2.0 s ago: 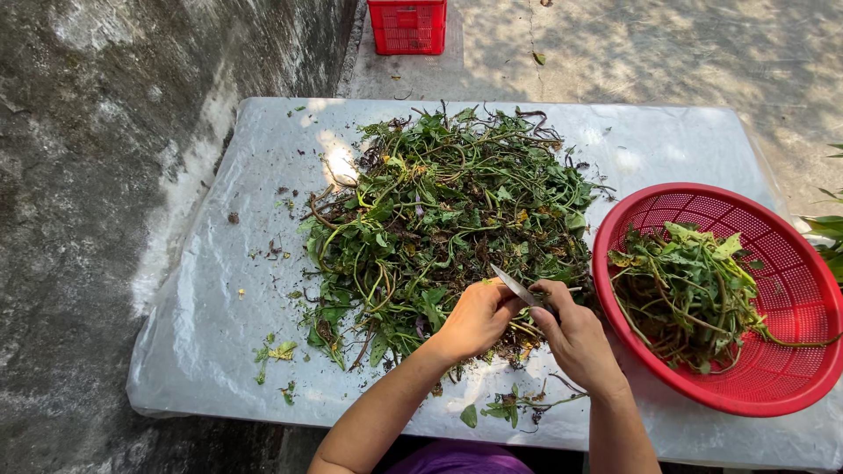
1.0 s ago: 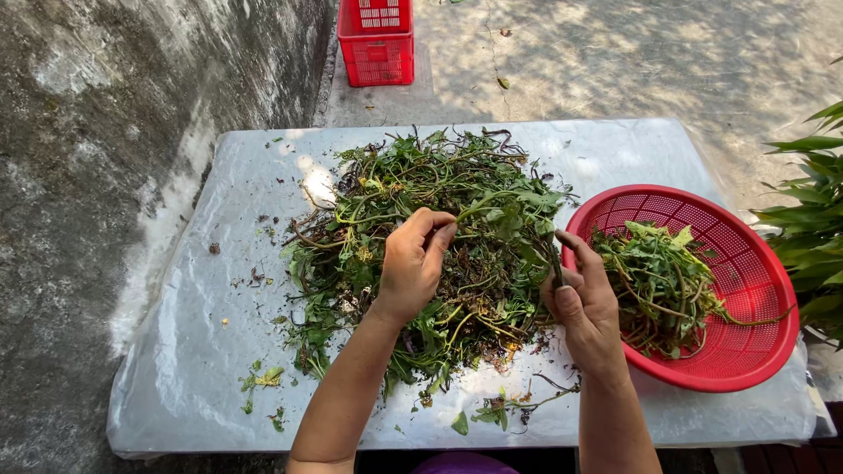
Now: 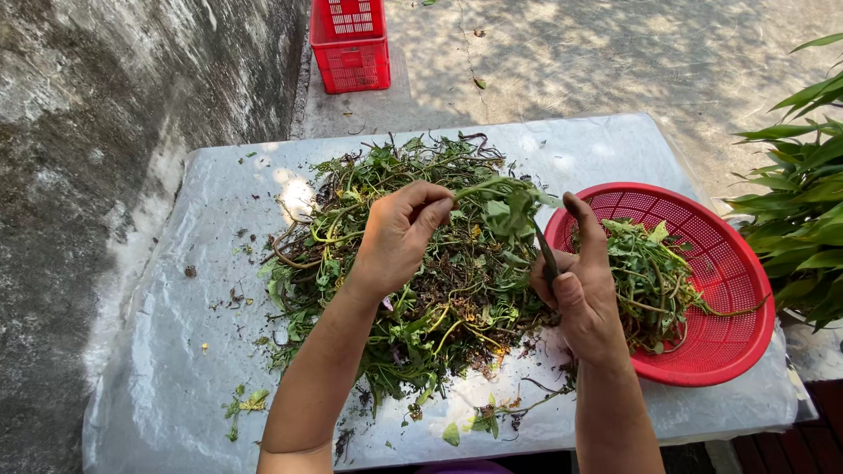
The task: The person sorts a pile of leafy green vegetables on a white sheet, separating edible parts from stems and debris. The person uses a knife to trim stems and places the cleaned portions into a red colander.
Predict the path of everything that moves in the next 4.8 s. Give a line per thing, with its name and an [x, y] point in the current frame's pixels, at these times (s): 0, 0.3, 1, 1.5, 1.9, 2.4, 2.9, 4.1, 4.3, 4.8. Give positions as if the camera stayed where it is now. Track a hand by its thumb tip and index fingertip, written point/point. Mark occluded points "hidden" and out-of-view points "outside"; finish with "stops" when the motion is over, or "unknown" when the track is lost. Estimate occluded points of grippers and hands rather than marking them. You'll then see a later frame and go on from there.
small knife with dark handle: [545, 253] [551, 255] [564, 261] [571, 264] [615, 245] [544, 306] [532, 177] [614, 237] [589, 262] [542, 288]
leafy sprig with light green stem: [503, 200] [514, 242] [632, 248] hidden hidden hidden hidden hidden hidden hidden
long thick green-brown vine stem: hidden hidden [515, 288] [502, 266] [533, 285] [506, 271] [514, 189] [531, 293] [525, 276] [505, 266]
left hand: [443, 206]/[450, 202] [481, 241]/[484, 237] [474, 312]/[476, 303] [450, 285]/[444, 266] [478, 311]/[473, 305] [449, 271]/[444, 268] [478, 316]/[490, 293] [498, 308]/[499, 304] [485, 286]/[490, 286] [493, 275]/[496, 272]
right hand: [563, 270]/[568, 202] [533, 248]/[523, 229] [626, 268]/[672, 244] [579, 278]/[583, 260] [616, 256]/[617, 264] [553, 314]/[565, 266] [544, 198]/[559, 190] [613, 246]/[650, 247] [583, 278]/[605, 242] [544, 307]/[570, 271]

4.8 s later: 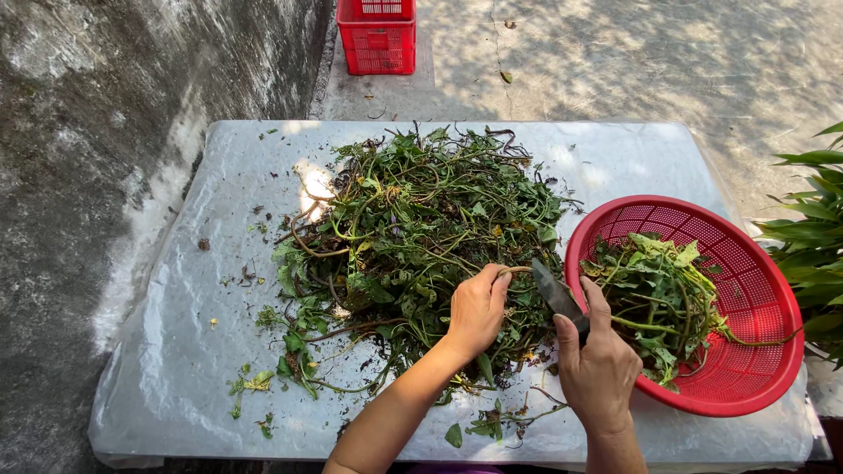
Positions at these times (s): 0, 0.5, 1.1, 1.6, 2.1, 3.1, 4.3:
small knife with dark handle: [558, 296] [548, 274] [553, 278] [601, 182] [556, 231] [611, 269] [569, 268]
long thick green-brown vine stem: [522, 270] [525, 294] [533, 292] [541, 217] [522, 240] [511, 244] [523, 277]
left hand: [508, 277]/[511, 275] [514, 314]/[513, 309] [517, 313]/[517, 302] [463, 297]/[448, 251] [480, 265]/[484, 246] [494, 271]/[499, 274] [477, 285]/[483, 290]
right hand: [559, 316]/[589, 281] [553, 291]/[575, 271] [571, 297]/[580, 254] [613, 215]/[622, 202] [562, 245]/[562, 236] [595, 276]/[592, 257] [575, 286]/[586, 266]

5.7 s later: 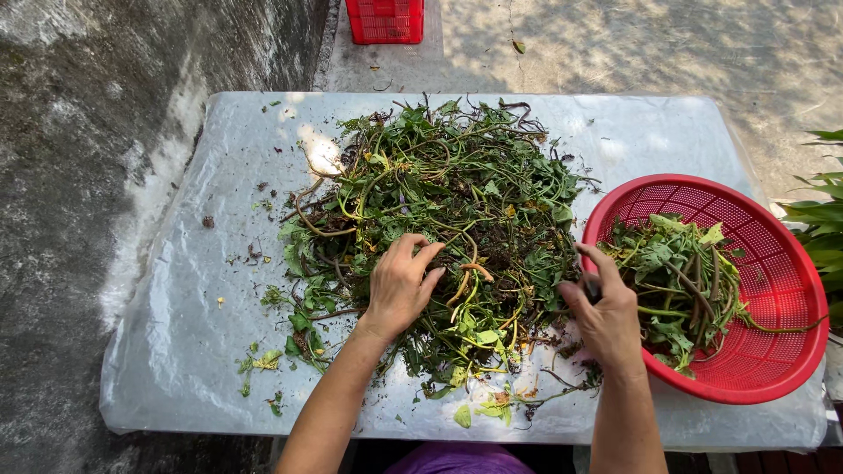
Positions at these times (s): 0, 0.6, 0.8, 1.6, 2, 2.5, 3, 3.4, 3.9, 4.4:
small knife with dark handle: [582, 273] [528, 238] [531, 243] [539, 259] [420, 333] [376, 314] [470, 219] [376, 272] [489, 234] [520, 270]
thin dark vine scrap: hidden [338, 159] [324, 158] [379, 87] hidden hidden hidden hidden hidden hidden
bright green shoot with broad leaves: hidden hidden hidden hidden [315, 324] [315, 324] [336, 294] [362, 301] [443, 250] [476, 277]
left hand: [439, 270]/[438, 245] [329, 173]/[328, 174] [321, 173]/[322, 169] [372, 192]/[372, 176] [317, 347]/[306, 339] [338, 336]/[292, 319] [317, 296]/[311, 279] [356, 292]/[356, 277] [316, 279]/[311, 267] [452, 304]/[453, 283]
right hand: [555, 280]/[580, 244] [546, 257]/[545, 237] [518, 244]/[531, 231] [522, 269]/[549, 237] [436, 348]/[432, 308] [405, 314]/[403, 295] [457, 234]/[465, 204] [376, 292]/[373, 261] [467, 240]/[470, 247] [497, 267]/[500, 267]

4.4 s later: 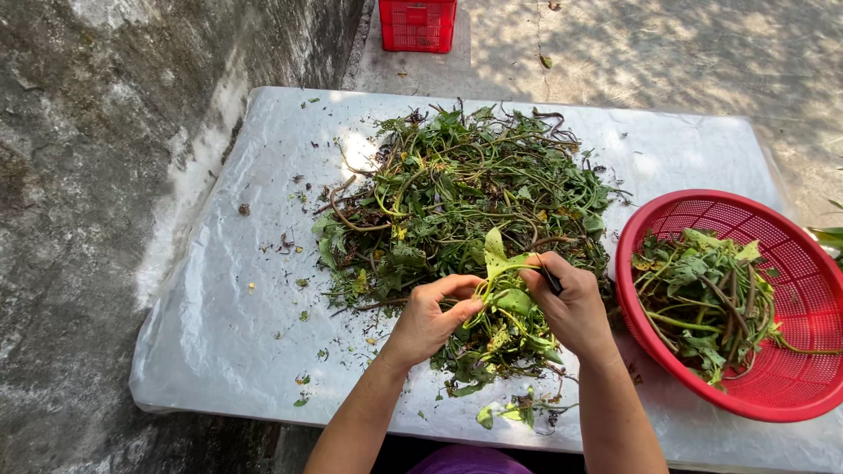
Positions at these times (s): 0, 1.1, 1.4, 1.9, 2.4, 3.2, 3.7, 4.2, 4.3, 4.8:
small knife with dark handle: [548, 275] [572, 286] [578, 288] [592, 295] [563, 324] [615, 268] [596, 289] [617, 263] [670, 260] [627, 297]
large tangled pile of leafy vines: [468, 226] [468, 226] [468, 226] [459, 207] [460, 208] [467, 213] stops
bright green shoot with broad leaves: [504, 279] [564, 265] [576, 301] hidden hidden hidden hidden hidden hidden hidden
slender green vine stem: hidden hidden hidden hidden hidden [527, 293] [583, 248] [585, 289] [566, 295] [577, 274]
left hand: [477, 304]/[479, 284] [532, 273]/[530, 267] [546, 324]/[544, 279] [456, 243]/[486, 210] [475, 235]/[486, 183] [502, 264]/[501, 248] [534, 263]/[545, 269] [547, 310]/[549, 310] [537, 313]/[544, 322] [496, 255]/[500, 249]
right hand: [525, 271]/[527, 271] [678, 277]/[722, 247] [594, 306]/[606, 286] [604, 313]/[624, 279] [542, 320]/[556, 300] [579, 283]/[580, 286] [604, 303]/[627, 250] [619, 273]/[641, 263] [668, 276]/[701, 268] [638, 300]/[623, 277]

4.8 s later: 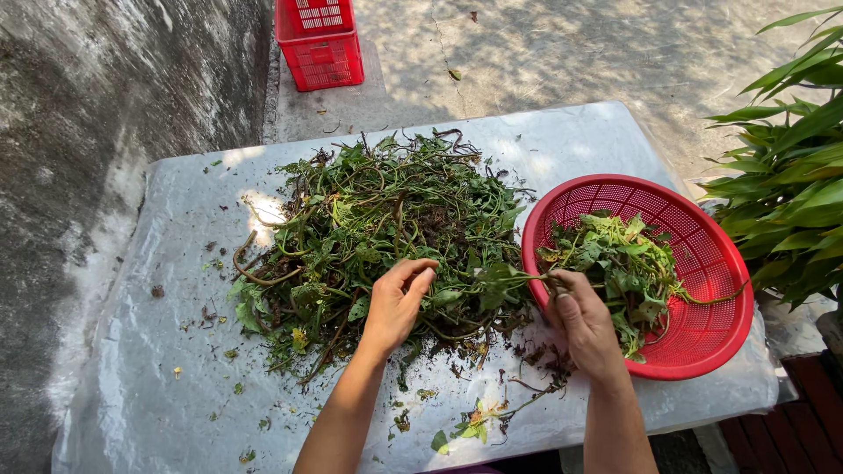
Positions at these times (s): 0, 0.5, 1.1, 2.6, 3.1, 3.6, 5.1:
small knife with dark handle: [552, 290] [514, 268] hidden [466, 328] [556, 278] hidden [446, 302]
brown-stemmed leafy sprig: hidden [382, 199] [413, 266] [488, 329] [485, 323] hidden hidden
left hand: [427, 277]/[431, 270] [375, 223]/[381, 217] [396, 240]/[406, 243] [460, 337]/[468, 334] [476, 332]/[478, 327] [473, 304]/[473, 292] [375, 265]/[390, 272]
right hand: [560, 291]/[546, 271] [524, 287]/[530, 253] [461, 301]/[454, 268] [482, 346]/[482, 315] [569, 293]/[587, 248] [635, 281]/[676, 258] [466, 302]/[426, 291]

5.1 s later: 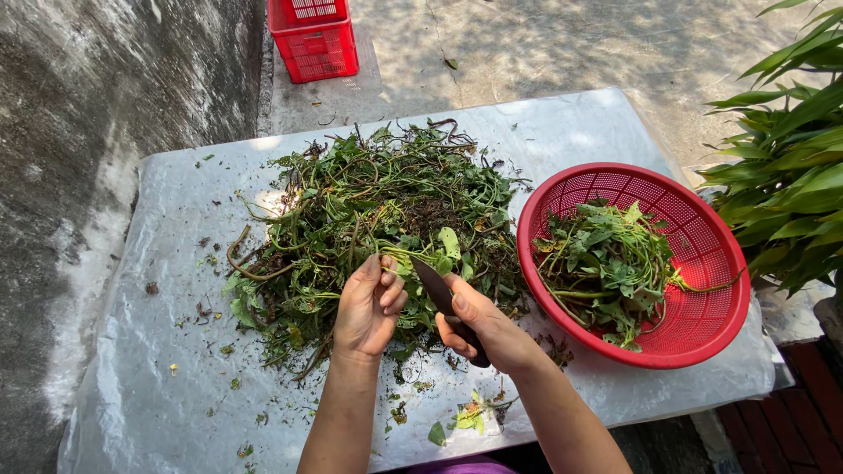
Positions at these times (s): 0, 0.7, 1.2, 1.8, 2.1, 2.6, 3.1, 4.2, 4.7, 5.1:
small knife with dark handle: [441, 295] [640, 231] [584, 238] [517, 248] [484, 268] [481, 276] [582, 242] [499, 278] [457, 312] [466, 277]
leafy sprig with several pale stalks: [419, 261] [601, 234] hidden hidden hidden hidden hidden hidden hidden hidden
short green leafy stem: hidden hidden hidden [394, 266] [472, 280] [466, 284] [485, 294] [436, 280] [441, 266] [503, 266]
left hand: [370, 258]/[385, 266] [572, 287]/[558, 247] [433, 279]/[423, 272] [392, 268]/[381, 262] [468, 295]/[465, 283] [453, 297]/[460, 295] [478, 310]/[473, 308] [430, 301]/[441, 287] [436, 282]/[444, 284] [446, 310]/[440, 281]
right hand: [461, 295]/[421, 284] [638, 247]/[701, 234] [471, 284]/[458, 270] [528, 242]/[500, 246] [494, 265]/[463, 262] [495, 287]/[478, 274] [589, 251]/[622, 219] [478, 297]/[476, 295] [466, 325]/[471, 273] [481, 291]/[493, 265]

